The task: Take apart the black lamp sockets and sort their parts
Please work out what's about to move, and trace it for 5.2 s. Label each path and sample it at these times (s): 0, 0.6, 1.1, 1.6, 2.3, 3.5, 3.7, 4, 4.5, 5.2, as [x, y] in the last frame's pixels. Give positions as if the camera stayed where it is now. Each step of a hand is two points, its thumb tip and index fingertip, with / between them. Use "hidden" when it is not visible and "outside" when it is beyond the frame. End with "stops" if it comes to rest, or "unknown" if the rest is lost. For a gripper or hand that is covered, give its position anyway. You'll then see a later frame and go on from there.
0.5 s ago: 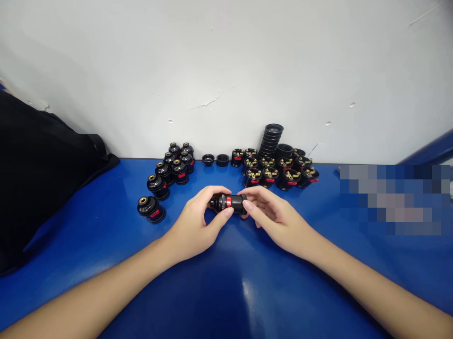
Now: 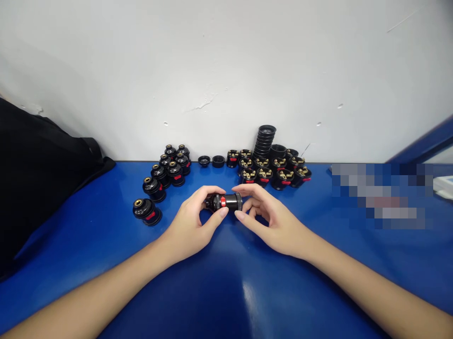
left hand: [227, 209]/[226, 195] [227, 210]/[226, 196] [227, 208]/[226, 194] [227, 206]/[226, 193] [226, 206]/[225, 195] [221, 196]/[222, 195] [225, 203]/[225, 192] stops
right hand: [235, 209]/[232, 194] [236, 200]/[231, 198] [240, 200]/[236, 192] [236, 207]/[234, 191] [235, 209]/[232, 195] [238, 213]/[236, 197] [237, 213]/[235, 185] [237, 210]/[234, 195] [237, 204]/[235, 192] [240, 200]/[238, 193]

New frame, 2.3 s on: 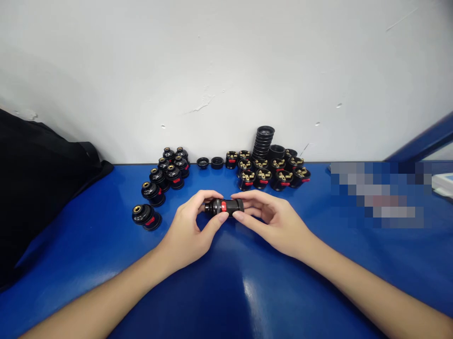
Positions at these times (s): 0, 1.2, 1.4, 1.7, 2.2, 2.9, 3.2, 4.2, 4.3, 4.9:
left hand: [225, 212]/[224, 201] [220, 202]/[221, 200] [224, 209]/[224, 197] [224, 208]/[225, 200] [223, 211]/[223, 197] [222, 209]/[223, 197] [218, 200]/[220, 199] [217, 196]/[219, 204] [219, 198]/[220, 202] [222, 204]/[222, 198]
right hand: [234, 215]/[231, 201] [238, 220]/[235, 204] [236, 219]/[234, 192] [236, 217]/[233, 201] [237, 210]/[234, 198] [239, 206]/[237, 199] [241, 218]/[238, 204] [243, 219]/[238, 215] [243, 219]/[239, 218] [237, 215]/[240, 200]

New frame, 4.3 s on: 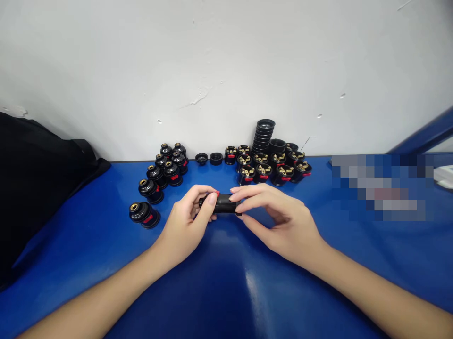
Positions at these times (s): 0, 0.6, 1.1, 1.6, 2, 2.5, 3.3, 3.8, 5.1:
black socket cap with brass fitting: [203, 202] [211, 200] [211, 200] [198, 197] [208, 201] [208, 198] [209, 198] [214, 201] [209, 204]
black threaded ring: [239, 206] [242, 200] [243, 201] [246, 200] [245, 180] [218, 153] [214, 155] stops
left hand: [217, 194]/[219, 198] [221, 200]/[220, 193] [222, 203]/[221, 194] [211, 190]/[214, 194] [218, 197]/[217, 196] [217, 195]/[216, 193] [219, 199]/[217, 191] [224, 208]/[224, 194] [219, 202]/[218, 203]
right hand: [243, 215]/[238, 214] [236, 210]/[239, 195] [232, 220]/[235, 191] [240, 210]/[241, 193] [248, 190]/[248, 187] [220, 156]/[221, 160] [212, 156]/[216, 159] [226, 197]/[235, 217] [231, 218]/[225, 201]

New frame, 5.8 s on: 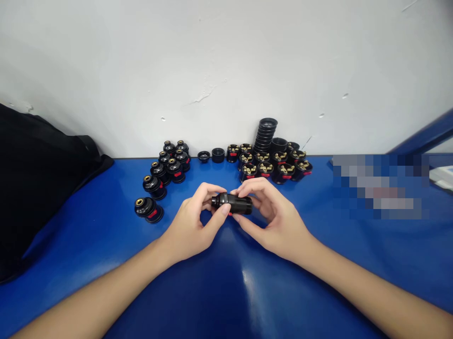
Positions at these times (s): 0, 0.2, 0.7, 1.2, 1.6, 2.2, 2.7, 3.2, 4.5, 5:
black socket body with red switch: [239, 205] [240, 203] [239, 203] [241, 202] [243, 206] [234, 200] [233, 198] [234, 196] [227, 181] [230, 165]
black socket cap with brass fitting: [220, 201] [221, 201] [216, 199] [213, 191] [208, 185] [206, 173] [209, 153] [208, 155] [205, 152] [205, 152]
black lamp socket with red switch: [176, 169] [176, 169] [176, 169] [176, 169] [176, 169] hidden hidden hidden [177, 172] [187, 176]
left hand: [229, 205]/[227, 196] [230, 210]/[229, 196] [226, 198]/[223, 196] [220, 196]/[216, 184] [214, 193]/[213, 193] [205, 173]/[207, 175] [205, 153]/[204, 158] [204, 154]/[202, 159] [177, 174]/[176, 170] [185, 177]/[190, 170]
right hand: [237, 214]/[241, 203] [240, 201]/[237, 196] [234, 212]/[236, 194] [233, 211]/[238, 190] [248, 215]/[246, 199] [246, 209]/[234, 203] [246, 211]/[231, 202] [245, 213]/[231, 201] [244, 194]/[222, 184] [231, 178]/[227, 162]

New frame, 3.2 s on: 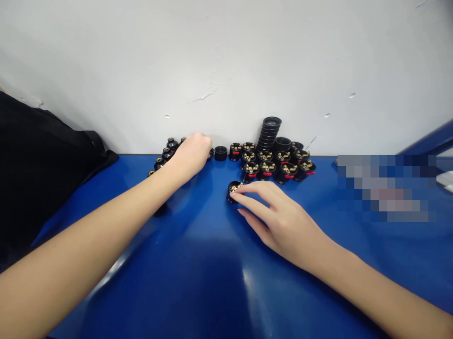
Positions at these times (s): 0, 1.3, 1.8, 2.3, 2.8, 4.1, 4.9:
black socket body with red switch: [235, 192] [228, 177] [232, 163] [236, 164] [235, 159] stops
black lamp socket with red switch: hidden [180, 167] [190, 171] [194, 175] [205, 185] [228, 203] [229, 198]
black threaded ring: hidden hidden [194, 178] [197, 181] [208, 193] [240, 206] [243, 199]
left hand: [206, 151]/[204, 156] [179, 169]/[179, 166] [188, 173]/[192, 166] [185, 177]/[199, 166] [198, 188]/[213, 178] [230, 199]/[227, 205] [230, 202]/[229, 194]
right hand: [245, 210]/[232, 198] [245, 191]/[224, 180] [233, 176]/[229, 160] [235, 177]/[230, 165] [230, 211]/[224, 201] [235, 216]/[239, 201] [237, 201]/[232, 184]

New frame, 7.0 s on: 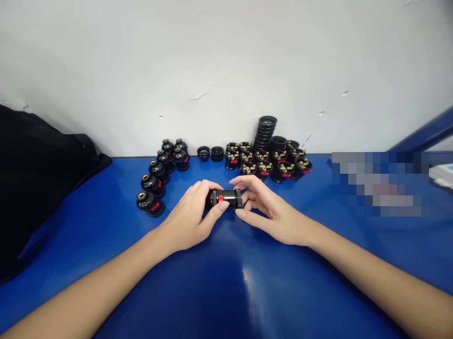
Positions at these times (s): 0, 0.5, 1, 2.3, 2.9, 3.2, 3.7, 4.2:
black threaded ring: [239, 199] [239, 198] [238, 198] [240, 195] [242, 187] [241, 174] [219, 148] [215, 148]
left hand: [225, 202]/[223, 195] [225, 202]/[223, 195] [225, 200]/[222, 195] [224, 198]/[223, 192] [218, 191]/[216, 193] [220, 195]/[219, 195] stops
right hand: [234, 206]/[230, 188] [234, 204]/[228, 189] [235, 199]/[231, 194] [234, 199]/[228, 187] [240, 198]/[241, 176] [242, 185]/[246, 183] [222, 153]/[221, 154] [217, 150]/[217, 150]

